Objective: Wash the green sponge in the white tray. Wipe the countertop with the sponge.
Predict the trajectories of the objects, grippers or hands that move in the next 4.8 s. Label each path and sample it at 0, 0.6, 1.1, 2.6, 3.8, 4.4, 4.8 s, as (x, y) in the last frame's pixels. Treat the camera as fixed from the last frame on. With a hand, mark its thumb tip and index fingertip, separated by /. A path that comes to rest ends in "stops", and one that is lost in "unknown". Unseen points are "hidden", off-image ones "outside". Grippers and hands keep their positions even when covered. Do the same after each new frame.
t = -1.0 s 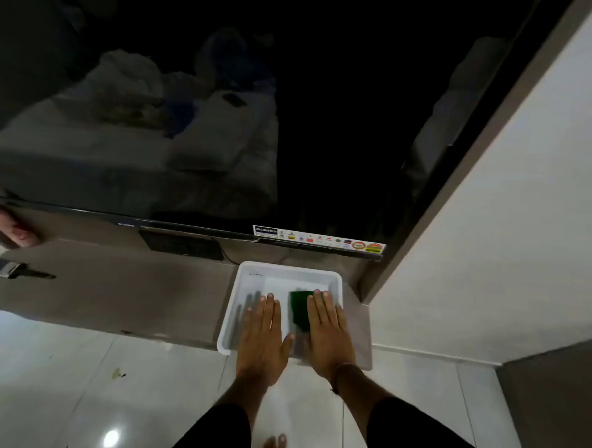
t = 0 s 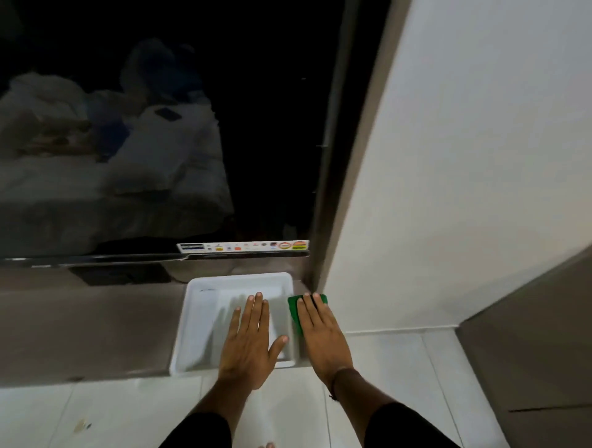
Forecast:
green sponge: (306, 312) outside outside outside outside outside outside
left hand: (288, 334)/(265, 303) outside/(588, 376) outside outside outside outside outside
right hand: (308, 343)/(303, 303) outside outside outside outside outside outside

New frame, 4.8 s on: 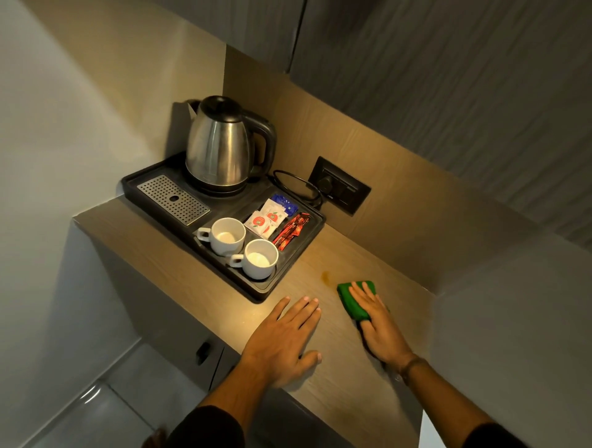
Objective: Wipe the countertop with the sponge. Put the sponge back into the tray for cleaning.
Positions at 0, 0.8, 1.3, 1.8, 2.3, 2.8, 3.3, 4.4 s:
green sponge: (358, 300) (338, 291) (360, 346) (358, 413) (373, 384) outside hidden hidden
left hand: (323, 349)/(321, 306) (323, 350)/(320, 306) (321, 351)/(319, 308) (320, 352)/(317, 309) (294, 375)/(290, 322) outside unknown
right hand: (366, 322)/(353, 288) (342, 312)/(326, 279) (360, 384)/(352, 338) outside/(351, 392) (369, 412)/(374, 361) outside unknown

